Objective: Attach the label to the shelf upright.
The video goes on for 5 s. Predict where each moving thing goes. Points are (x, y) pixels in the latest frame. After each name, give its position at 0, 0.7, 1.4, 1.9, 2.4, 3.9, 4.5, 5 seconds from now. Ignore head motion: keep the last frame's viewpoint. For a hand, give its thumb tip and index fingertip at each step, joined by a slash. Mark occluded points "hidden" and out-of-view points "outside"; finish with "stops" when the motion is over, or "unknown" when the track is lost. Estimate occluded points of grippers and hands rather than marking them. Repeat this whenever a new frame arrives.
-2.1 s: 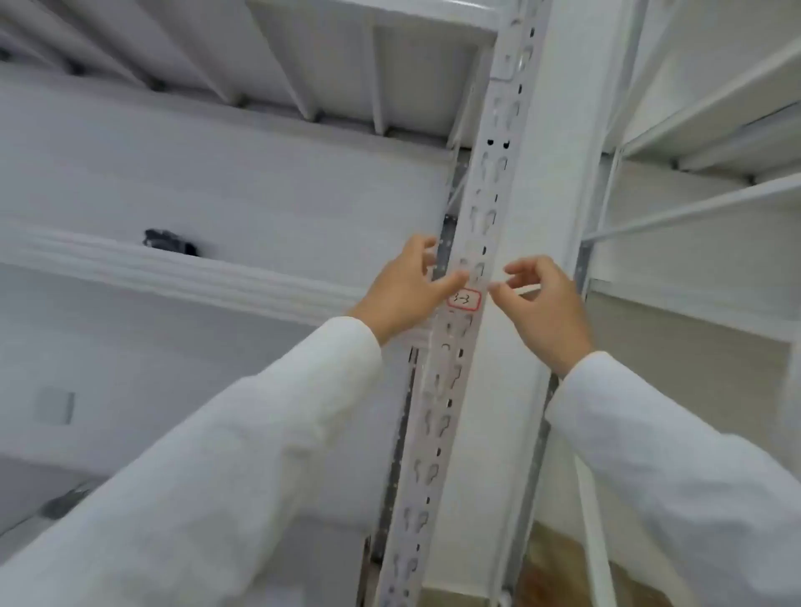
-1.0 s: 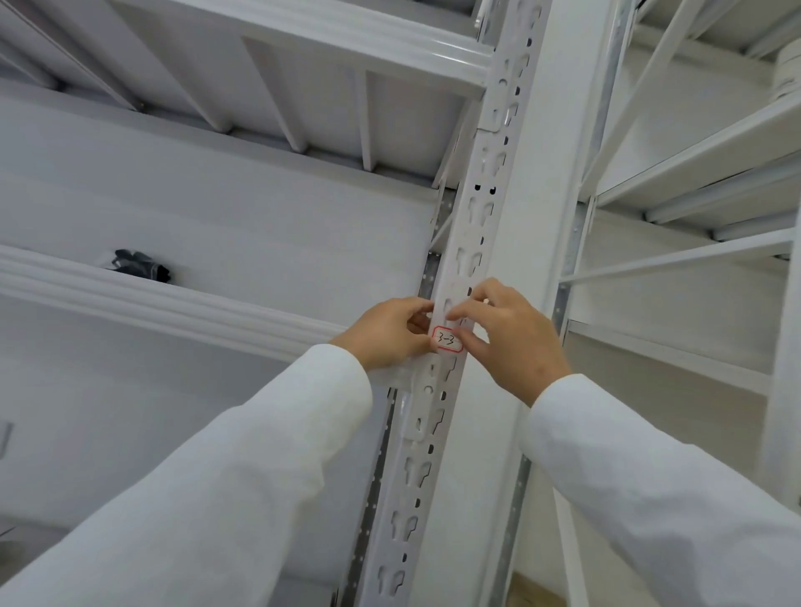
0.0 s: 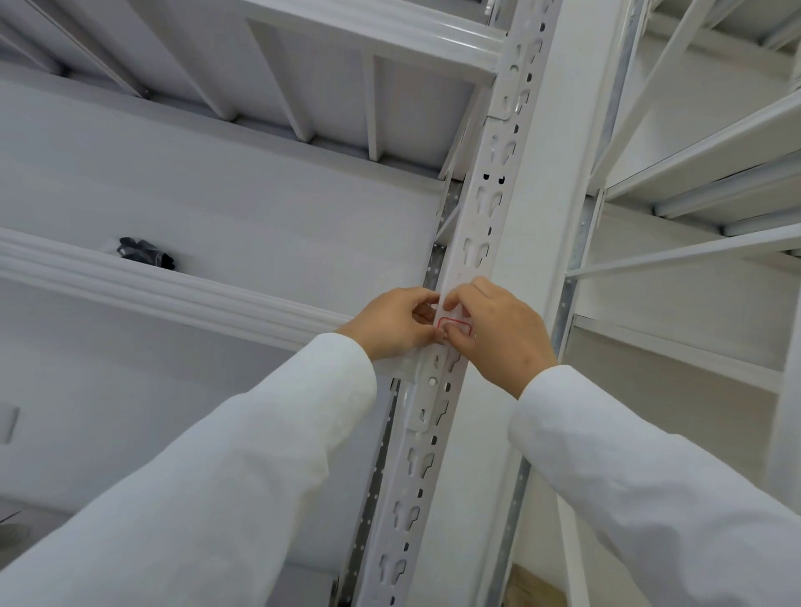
left hand: (445, 333)/(451, 308) (443, 334)/(452, 318) (437, 329)/(450, 327) (439, 333)/(450, 327) (438, 329)/(449, 325) (440, 330)/(454, 319) (443, 330)/(455, 324) (443, 337)/(450, 327)
right hand: (447, 315)/(447, 306) (449, 317)/(444, 314) (464, 308)/(456, 313) (448, 321)/(450, 323) (453, 309)/(449, 311) (448, 315)/(450, 323) (447, 321)/(446, 308) (443, 308)/(440, 308)

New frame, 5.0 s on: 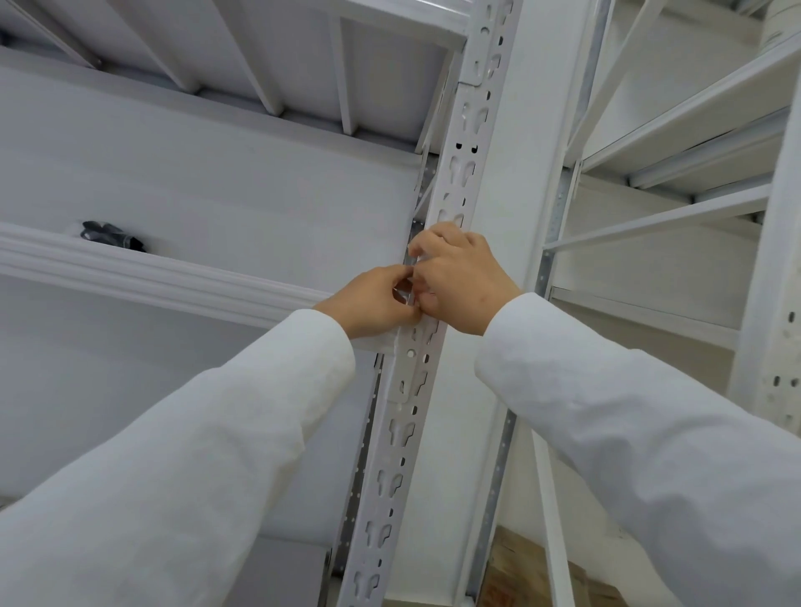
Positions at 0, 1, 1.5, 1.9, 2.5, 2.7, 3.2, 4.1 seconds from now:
left hand: (420, 309)/(426, 299) (423, 317)/(425, 296) (423, 316)/(422, 301) (415, 315)/(422, 300) (417, 309)/(428, 297) (413, 304)/(426, 297) (397, 305)/(428, 288) (403, 310)/(434, 288)
right hand: (419, 280)/(416, 281) (425, 296)/(417, 280) (413, 284)/(412, 283) (413, 284)/(411, 286) (417, 282)/(414, 288) (413, 273)/(413, 278) (400, 288)/(440, 297) (433, 300)/(433, 309)

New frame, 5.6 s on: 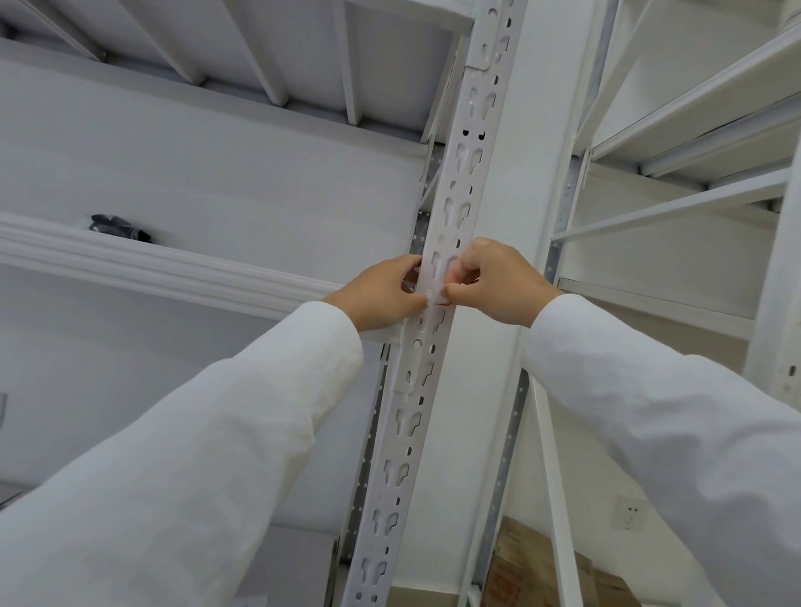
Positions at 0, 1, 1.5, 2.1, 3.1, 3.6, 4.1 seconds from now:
left hand: (434, 297)/(441, 272) (443, 293)/(429, 265) (441, 293)/(430, 266) (441, 286)/(426, 264) (448, 255)/(426, 274) (441, 284)/(436, 292) (431, 278)/(433, 288)
right hand: (444, 288)/(446, 298) (438, 286)/(443, 293) (438, 289)/(443, 298) (437, 289)/(445, 298) (465, 282)/(460, 285) (461, 283)/(459, 292) (460, 283)/(449, 274)

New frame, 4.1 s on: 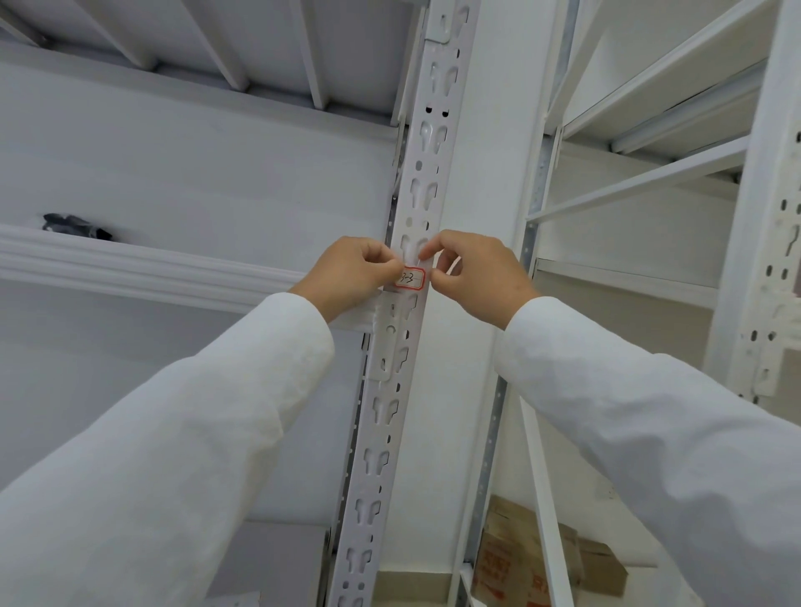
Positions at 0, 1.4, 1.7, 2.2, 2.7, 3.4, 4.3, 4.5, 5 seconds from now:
red-bordered label marked 3-3: (409, 278) (408, 278) (408, 278) (407, 279) (406, 281) (402, 277) (383, 244) (417, 229) (377, 344)
left hand: (400, 262)/(403, 273) (396, 264)/(401, 277) (421, 281)/(410, 275) (414, 285)/(411, 261) (416, 280)/(387, 254) (414, 274)/(385, 252) (410, 297)/(384, 257) (413, 293)/(389, 246) (355, 320)/(340, 279)
right hand: (430, 266)/(419, 257) (430, 270)/(418, 273) (427, 267)/(420, 274) (430, 271)/(423, 276) (427, 275)/(421, 278) (425, 274)/(432, 272) (395, 248)/(412, 243) (438, 230)/(447, 225) (395, 339)/(399, 327)

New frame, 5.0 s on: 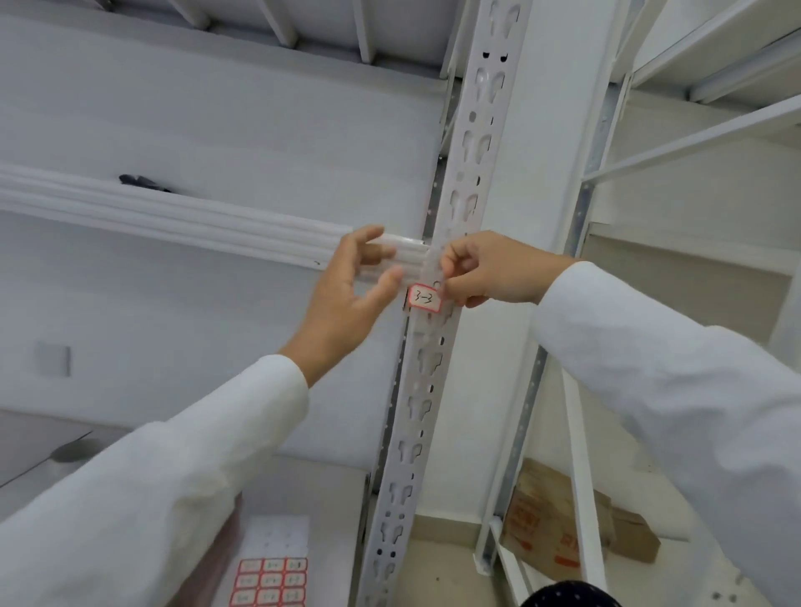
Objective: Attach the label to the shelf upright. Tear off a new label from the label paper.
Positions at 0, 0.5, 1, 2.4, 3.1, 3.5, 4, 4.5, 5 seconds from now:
red-bordered label marked 3-3: (424, 298) (231, 458) hidden hidden hidden hidden hidden hidden hidden
sheet of red-bordered labels: (270, 572) (270, 572) (270, 572) (270, 572) (265, 482) (281, 473) (285, 496) (271, 488) (263, 495)
red-bordered label marked 3-1: (250, 566) (250, 566) (250, 566) (250, 566) (235, 459) (256, 446) (261, 461) (271, 443) (267, 446)
left hand: (404, 273)/(390, 233) (200, 425)/(210, 429) (113, 447)/(121, 442) (215, 454)/(222, 455) (256, 456)/(233, 427) (269, 454)/(266, 461) (272, 474)/(264, 485) (266, 451)/(265, 456) (261, 450)/(259, 462)
right hand: (441, 293)/(446, 282) (245, 445)/(230, 449) (155, 503)/(152, 502) (270, 567)/(293, 563) (293, 437)/(281, 446) (309, 416)/(323, 388) (261, 454)/(259, 447) (271, 431)/(270, 434) (265, 436)/(266, 430)

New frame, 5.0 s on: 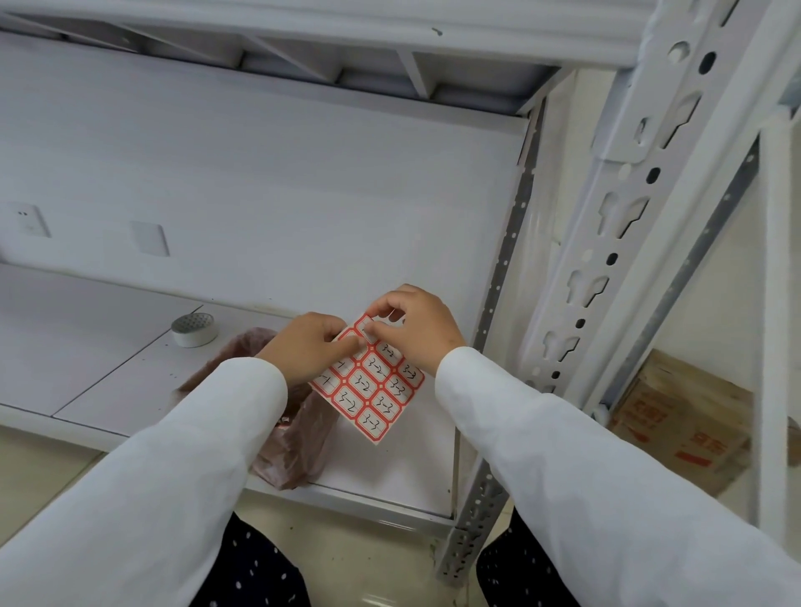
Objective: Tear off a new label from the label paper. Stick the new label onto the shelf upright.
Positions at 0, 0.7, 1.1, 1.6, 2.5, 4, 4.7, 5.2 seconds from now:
sheet of red-bordered labels: (368, 378) (362, 383) (362, 388) (363, 386) (344, 383) (402, 439) stops
red-bordered label marked 3-1: (367, 328) (363, 334) (365, 338) (365, 339) (378, 316) (384, 292) (582, 136) outside
left hand: (363, 333)/(361, 345) (361, 331)/(357, 349) (361, 334)/(359, 353) (359, 331)/(355, 349) (336, 336)/(334, 351) (363, 247)/(374, 259) (590, 108)/(584, 111) outside
right hand: (366, 317)/(365, 311) (364, 324)/(368, 326) (364, 330)/(370, 333) (364, 329)/(370, 330) (387, 306)/(386, 309) (401, 275)/(386, 283) (628, 74)/(606, 101) outside

